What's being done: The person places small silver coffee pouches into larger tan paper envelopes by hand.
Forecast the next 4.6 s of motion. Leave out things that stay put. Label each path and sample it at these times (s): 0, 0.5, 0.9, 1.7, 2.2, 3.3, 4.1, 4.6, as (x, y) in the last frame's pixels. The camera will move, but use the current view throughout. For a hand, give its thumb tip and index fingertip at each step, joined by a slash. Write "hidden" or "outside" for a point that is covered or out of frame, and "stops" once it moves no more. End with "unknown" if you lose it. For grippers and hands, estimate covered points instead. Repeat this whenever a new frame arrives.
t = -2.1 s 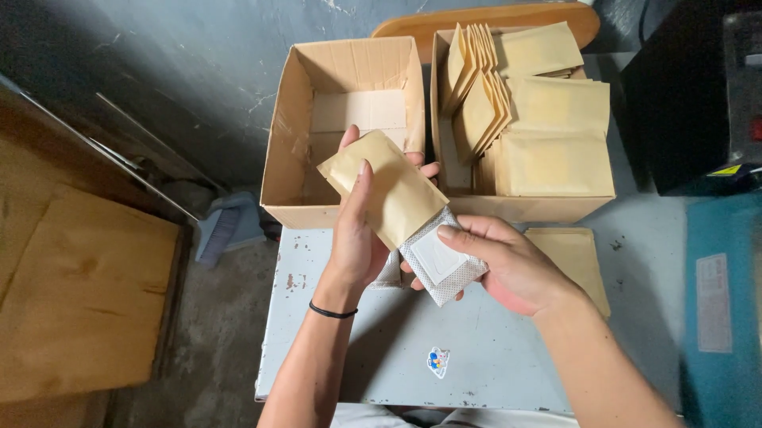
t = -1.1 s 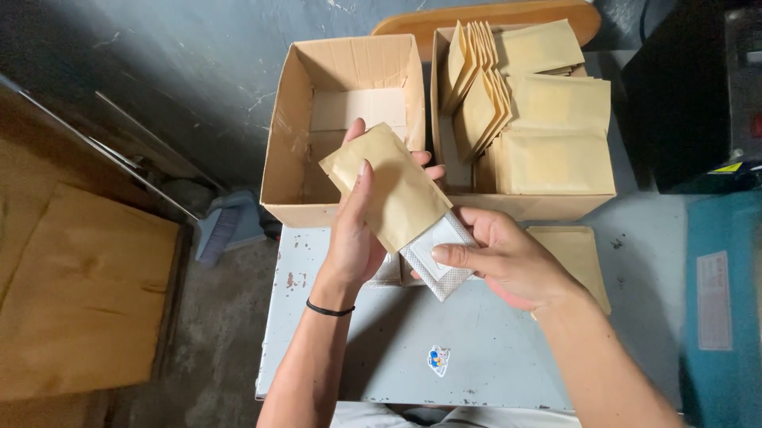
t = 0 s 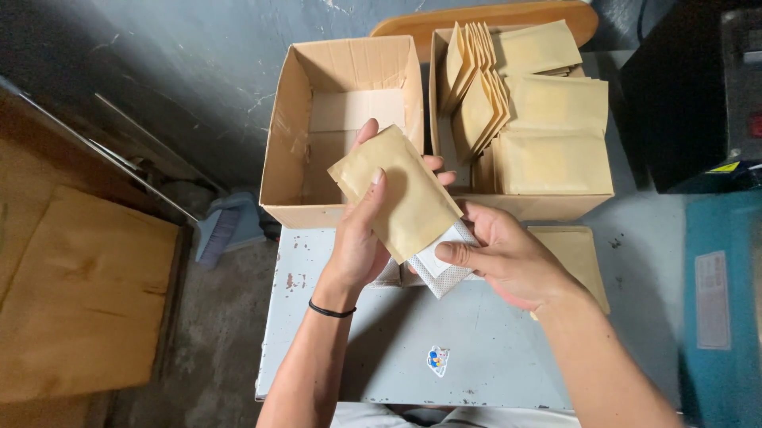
tan paper envelope: (395, 193) (405, 182) (383, 186) (368, 184) stops
silver coffee pouch: (437, 248) (455, 233) (422, 236) (397, 237) stops
left hand: (383, 175)/(378, 122) (385, 180)/(384, 144) (366, 171)/(415, 151) (324, 161)/(338, 129) (320, 161)/(347, 131) stops
right hand: (437, 252)/(422, 218) (448, 209)/(451, 200) (437, 225)/(428, 232) (421, 243)/(409, 248) (414, 241)/(402, 246) (395, 234)/(394, 230) (405, 234)/(400, 229) (405, 231)/(394, 227)

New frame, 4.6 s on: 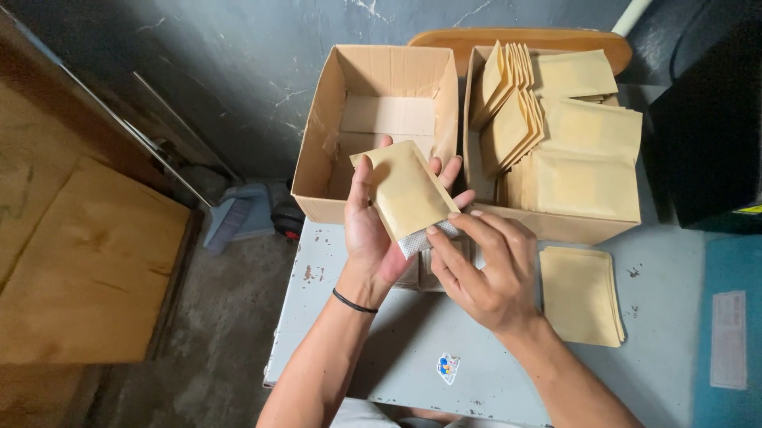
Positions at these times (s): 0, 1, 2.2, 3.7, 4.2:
tan paper envelope: (406, 189) (406, 188) (408, 192) (410, 197) (418, 200)
left hand: (362, 156)/(391, 134) (361, 154)/(392, 134) (364, 158)/(394, 138) (375, 157)/(395, 142) (385, 161)/(399, 146)

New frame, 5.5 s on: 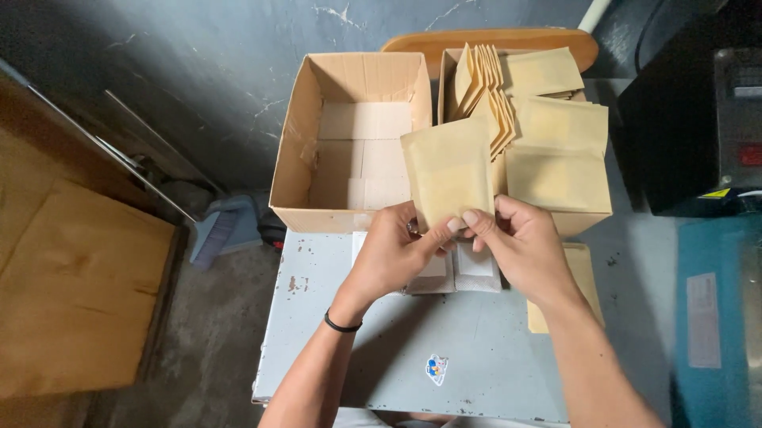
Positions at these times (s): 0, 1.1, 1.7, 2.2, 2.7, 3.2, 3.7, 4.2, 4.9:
tan paper envelope: (450, 174) (446, 177) (442, 175) (446, 177) (446, 181) (468, 175) (464, 224) (498, 107) (472, 119)
left hand: (460, 221)/(449, 230) (464, 221)/(456, 234) (465, 216)/(463, 222) (473, 210)/(467, 217) (472, 212)/(469, 214) (446, 214)/(435, 193) (450, 219)/(439, 207) (383, 170)/(379, 168) (407, 183)/(402, 173)
right hand: (468, 208)/(471, 234) (470, 209)/(473, 235) (472, 208)/(478, 233) (467, 208)/(475, 234) (471, 208)/(481, 234) (506, 197)/(506, 211) (493, 218)/(506, 237) (533, 95)/(550, 86) (475, 128)/(490, 93)

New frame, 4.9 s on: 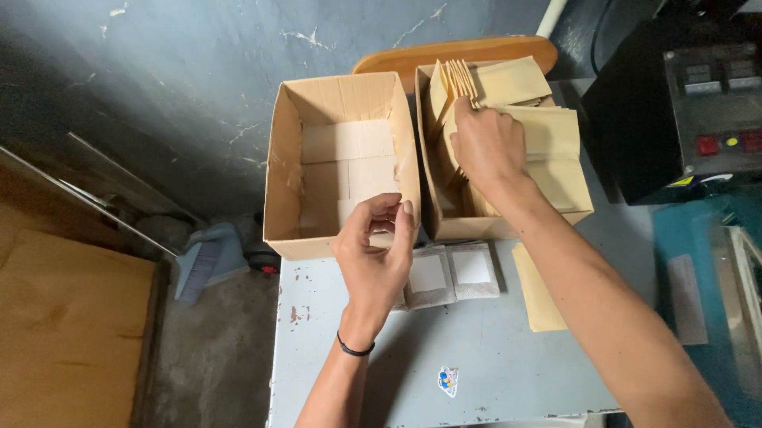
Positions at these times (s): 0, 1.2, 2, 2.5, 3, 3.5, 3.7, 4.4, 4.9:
tan paper envelope: (542, 291) (574, 281) (561, 288) (489, 210) (455, 207) (458, 199) (458, 197) (446, 200) (455, 196)
left hand: (404, 206)/(398, 197) (542, 329)/(546, 301) (521, 270)/(512, 250) (403, 209)/(410, 210) (452, 227)/(441, 198) (466, 233)/(454, 210) (462, 230)/(460, 217) (455, 226)/(445, 217) (400, 203)/(402, 204)
right hand: (456, 141)/(467, 107) (548, 293)/(599, 266) (550, 276)/(557, 283) (519, 216)/(523, 228) (467, 210)/(450, 200) (465, 214)/(461, 202) (466, 218)/(462, 204) (485, 214)/(494, 203) (491, 202)/(490, 199)

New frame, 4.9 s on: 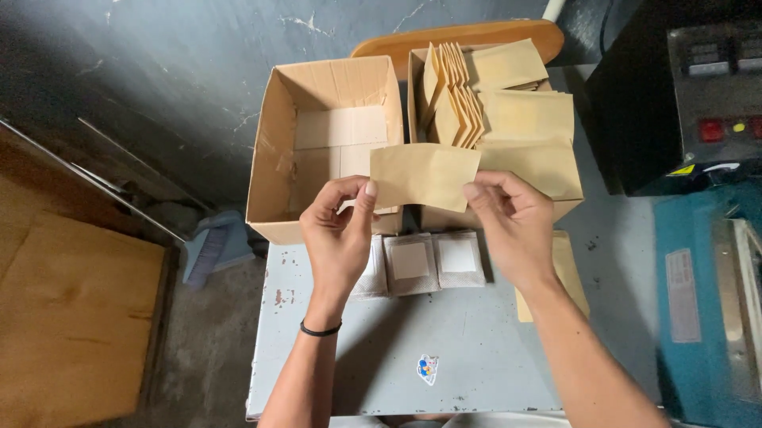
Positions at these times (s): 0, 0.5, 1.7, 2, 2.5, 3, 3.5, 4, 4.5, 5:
tan paper envelope: (424, 177) (422, 200) (371, 208) (368, 207) (367, 209) (362, 202) (321, 190) (308, 189) (297, 187) (310, 186)
silver coffee pouch: (370, 265) (370, 265) (370, 265) (370, 265) (370, 265) (370, 265) (370, 265) (357, 262) (361, 254) (408, 224)
left hand: (374, 186)/(377, 187) (365, 187)/(371, 192) (323, 181)/(346, 159) (315, 182)/(338, 159) (317, 183)/(344, 160) (347, 177)/(337, 151) (296, 168)/(290, 145) (280, 169)/(277, 146) (266, 170)/(265, 145) (277, 168)/(274, 148)
right hand: (471, 187)/(470, 184) (470, 192)/(469, 203) (401, 233)/(399, 233) (400, 237)/(392, 235) (387, 251)/(385, 245) (390, 250)/(375, 238) (390, 252)/(393, 245) (339, 278)/(380, 252) (356, 269)/(373, 242) (393, 220)/(390, 225)

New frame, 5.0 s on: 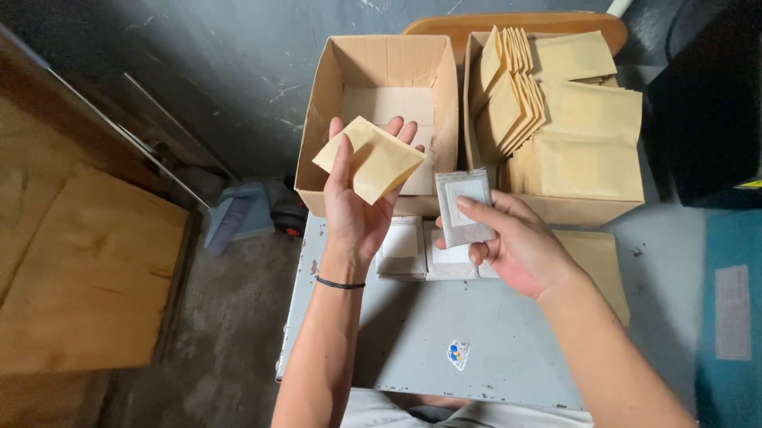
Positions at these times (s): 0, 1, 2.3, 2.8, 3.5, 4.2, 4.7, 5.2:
tan paper envelope: (369, 159) (404, 166) (424, 175) (439, 181) (467, 160) (417, 173) (414, 182) (407, 183)
silver coffee pouch: (466, 208) (481, 224) (478, 235) (475, 237) (522, 209) (467, 216) (454, 225) (432, 223)
left hand: (343, 137)/(335, 118) (389, 146)/(376, 110) (414, 155)/(391, 116) (433, 164)/(411, 117) (442, 172)/(411, 125) (410, 160)/(462, 142) (382, 152)/(383, 125) (375, 152)/(385, 126)
right hand: (455, 202)/(448, 207) (472, 209)/(459, 217) (473, 224)/(461, 232) (470, 225)/(457, 228) (498, 200)/(509, 197) (486, 223)/(472, 228) (465, 226)/(457, 237) (447, 223)/(442, 221)

